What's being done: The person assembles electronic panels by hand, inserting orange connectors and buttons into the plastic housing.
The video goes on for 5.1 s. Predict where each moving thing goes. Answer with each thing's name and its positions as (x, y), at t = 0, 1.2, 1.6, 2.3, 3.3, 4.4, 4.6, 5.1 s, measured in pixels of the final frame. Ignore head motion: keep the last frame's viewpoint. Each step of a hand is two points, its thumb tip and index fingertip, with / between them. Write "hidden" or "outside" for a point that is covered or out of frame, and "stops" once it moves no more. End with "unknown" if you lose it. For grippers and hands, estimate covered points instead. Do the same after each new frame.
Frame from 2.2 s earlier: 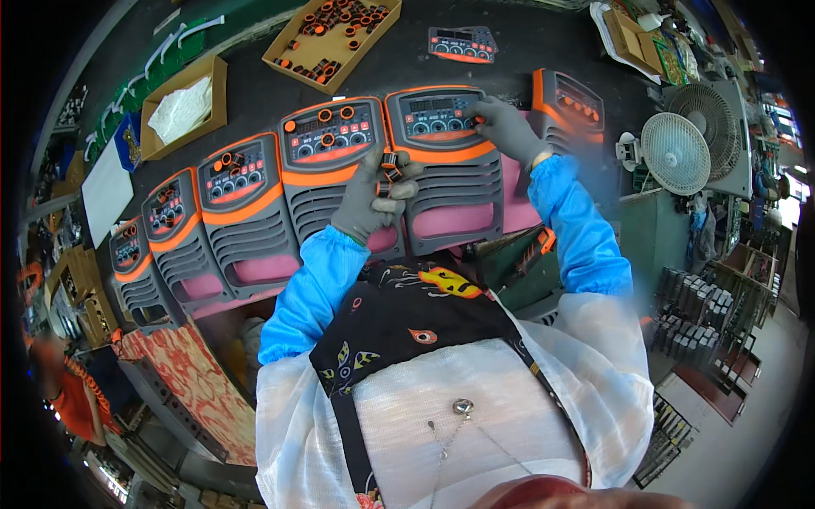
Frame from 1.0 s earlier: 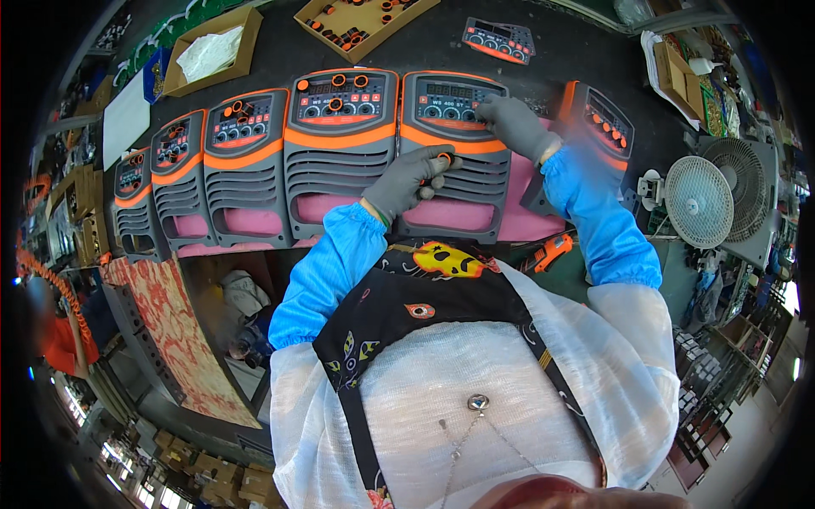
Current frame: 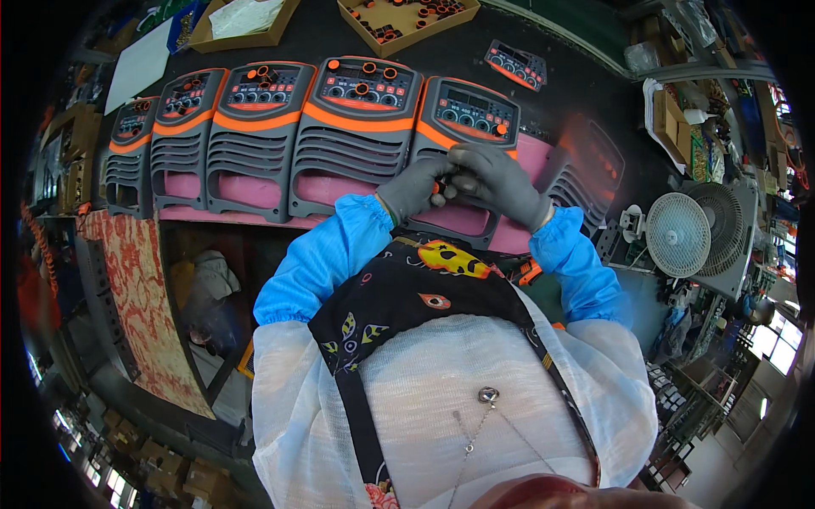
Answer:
black knob with orange cap: hidden (484, 129) (485, 131) (485, 133) hidden (487, 100) (487, 109) (486, 128)
left hand: (456, 162)/(466, 176) (453, 153)/(460, 158) (454, 160)/(461, 164) stops
right hand: (461, 182)/(454, 158) (487, 135)/(477, 124) (486, 136)/(480, 127) (488, 137)/(477, 125) (487, 136)/(479, 128) (483, 110)/(484, 106) (494, 117)/(485, 108) (493, 131)/(479, 121)

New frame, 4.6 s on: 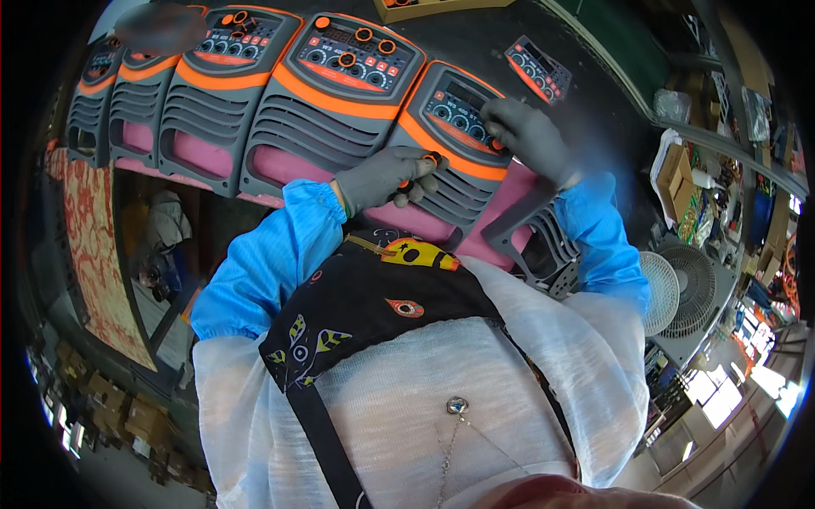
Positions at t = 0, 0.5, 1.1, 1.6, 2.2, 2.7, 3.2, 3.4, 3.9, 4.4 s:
black knob with orange cap: (489, 113) (481, 133) (480, 137) hidden hidden hidden hidden hidden hidden hidden
black knob with orange cap: (404, 185) (406, 182) (404, 184) (406, 182) (425, 171) (429, 167) (432, 162) (439, 157) (443, 139) (453, 109)
left hand: (429, 163)/(440, 169) (432, 160)/(441, 166) (430, 162)/(441, 168) (428, 160)/(444, 161) (437, 180)/(453, 168) (438, 165)/(451, 159) (434, 163)/(448, 158) (434, 162)/(448, 156) (433, 146)/(458, 166) (431, 148)/(445, 164)
right hand: (494, 124)/(487, 111) (488, 138)/(476, 123) (485, 142)/(472, 128) (481, 139)/(469, 126) (478, 128)/(464, 109) (471, 126)/(459, 113) (468, 127)/(459, 115) (462, 124)/(458, 118) (448, 153)/(436, 127) (454, 116)/(442, 101)

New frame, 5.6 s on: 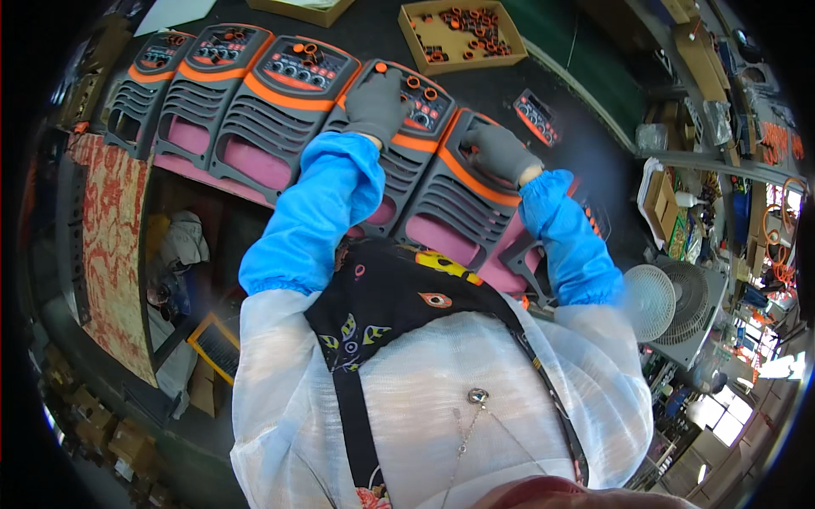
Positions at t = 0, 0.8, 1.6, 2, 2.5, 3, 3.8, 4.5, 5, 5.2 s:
black knob with orange cap: (430, 94) hidden (455, 108) (437, 106) (428, 115) (427, 118) hidden hidden hidden hidden
black knob with orange cap: (381, 67) hidden (393, 71) (394, 61) hidden hidden (400, 118) (418, 106) stops
black knob with orange cap: (413, 83) hidden hidden hidden hidden hidden (380, 127) (368, 122) stops
left hand: (410, 96)/(397, 75) (395, 73)/(385, 63) (388, 78)/(383, 63) (406, 66)/(391, 65) (383, 107)/(383, 125) (385, 110)/(386, 126) (404, 130)/(398, 114) (372, 123)/(378, 115) stops
right hand: (470, 150)/(465, 147) (434, 100)/(439, 92) (464, 110)/(451, 99) (439, 108)/(434, 96) (428, 122)/(420, 110) (428, 122)/(421, 114) (403, 130)/(392, 109) (422, 111)/(409, 99) stops

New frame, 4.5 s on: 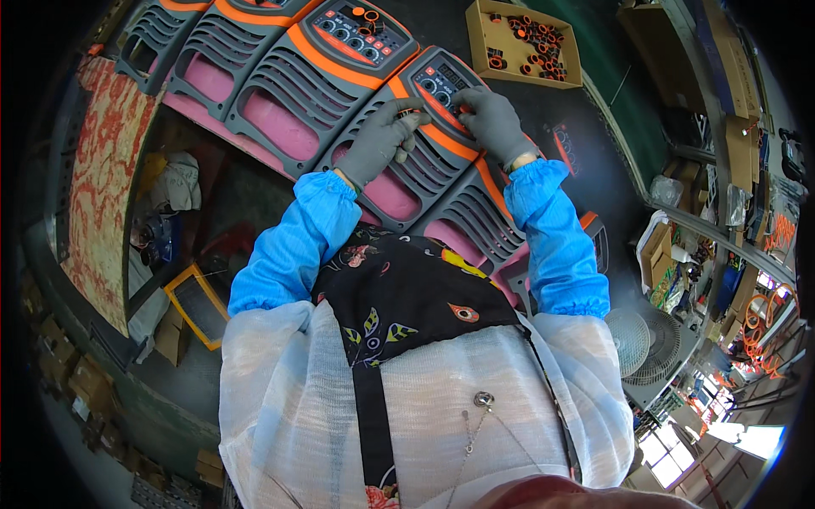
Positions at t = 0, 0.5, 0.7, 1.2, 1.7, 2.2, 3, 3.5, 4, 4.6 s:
black knob with orange cap: (410, 113) (408, 114) (412, 112) (426, 107) (440, 102) (454, 98) (451, 103) hidden hidden hidden
black knob with orange cap: hidden hidden hidden hidden (407, 132) (411, 127) (414, 131) (420, 131) (433, 109) (449, 83)
left hand: (416, 117)/(422, 108) (420, 116)/(422, 110) (420, 119)/(423, 112) (428, 127)/(430, 136) (421, 141)/(430, 120) (423, 130)/(431, 119) (423, 137)/(433, 122) (418, 135)/(431, 115) (413, 124)/(429, 121) (422, 117)/(434, 122)
right hand: (466, 116)/(456, 100) (460, 115)/(453, 102) (460, 116)/(453, 104) (434, 133)/(417, 112) (462, 98)/(456, 90) (454, 101)/(444, 87) (452, 107)/(445, 95) (446, 101)/(438, 96) (428, 139)/(409, 116) (449, 90)/(442, 73)

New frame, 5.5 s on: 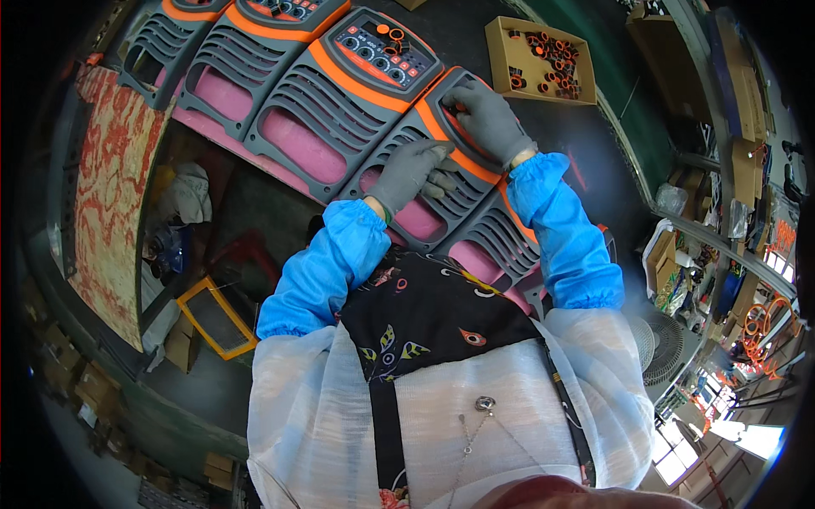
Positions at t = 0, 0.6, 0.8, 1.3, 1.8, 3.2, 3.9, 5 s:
bunch of black and orange knobs: (392, 37) (392, 37) (392, 37) (392, 37) (392, 37) (387, 17) (363, 94) hidden
black knob with orange cap: hidden hidden hidden hidden hidden hidden (379, 83) (403, 77)
left hand: (442, 149)/(450, 148) (441, 151)/(449, 151) (442, 154)/(450, 153) (443, 156)/(450, 156) (450, 156)/(457, 155) (396, 33)/(405, 18) (378, 101)/(384, 91) (379, 81)/(393, 75)
right hand: (464, 113)/(451, 101) (462, 115)/(446, 101) (463, 115)/(447, 101) (457, 113)/(448, 107) (447, 107)/(447, 107) (455, 78)/(455, 73) (388, 96)/(383, 85) (427, 97)/(416, 83)

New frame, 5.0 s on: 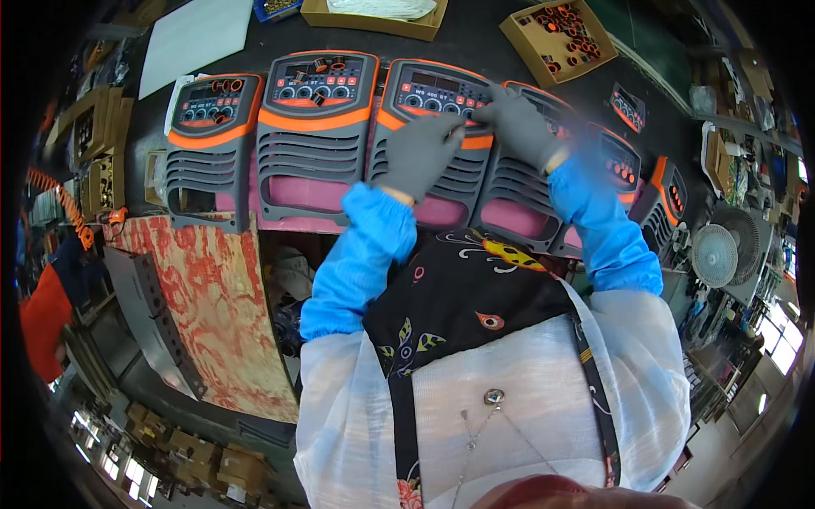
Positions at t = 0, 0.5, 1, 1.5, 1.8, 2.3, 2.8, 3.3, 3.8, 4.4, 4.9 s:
bunch of black and orange knobs: hidden hidden hidden hidden (416, 173) (417, 155) (418, 155) (424, 181) (417, 177) (421, 181) (421, 173)
black knob with orange cap: (471, 116) (482, 109) (489, 104) (471, 113) (469, 113) (469, 114) (468, 115) (468, 116) hidden hidden hidden
left hand: (457, 130)/(462, 117) (451, 125)/(458, 114) (447, 129)/(461, 124) (429, 150)/(430, 137) (425, 144)/(434, 141) (418, 148)/(427, 136) (416, 148)/(429, 139) (431, 154)/(444, 158) (422, 154)/(437, 137) (431, 148)/(440, 142) (428, 148)/(439, 144)
right hand: (494, 121)/(478, 111) (488, 124)/(479, 111) (493, 109)/(481, 97) (472, 117)/(463, 106) (471, 120)/(463, 108) (470, 118)/(459, 106) (468, 114)/(454, 105) (441, 166)/(429, 154) (462, 109)/(447, 97) (464, 115)/(450, 106) (456, 110)/(446, 107)

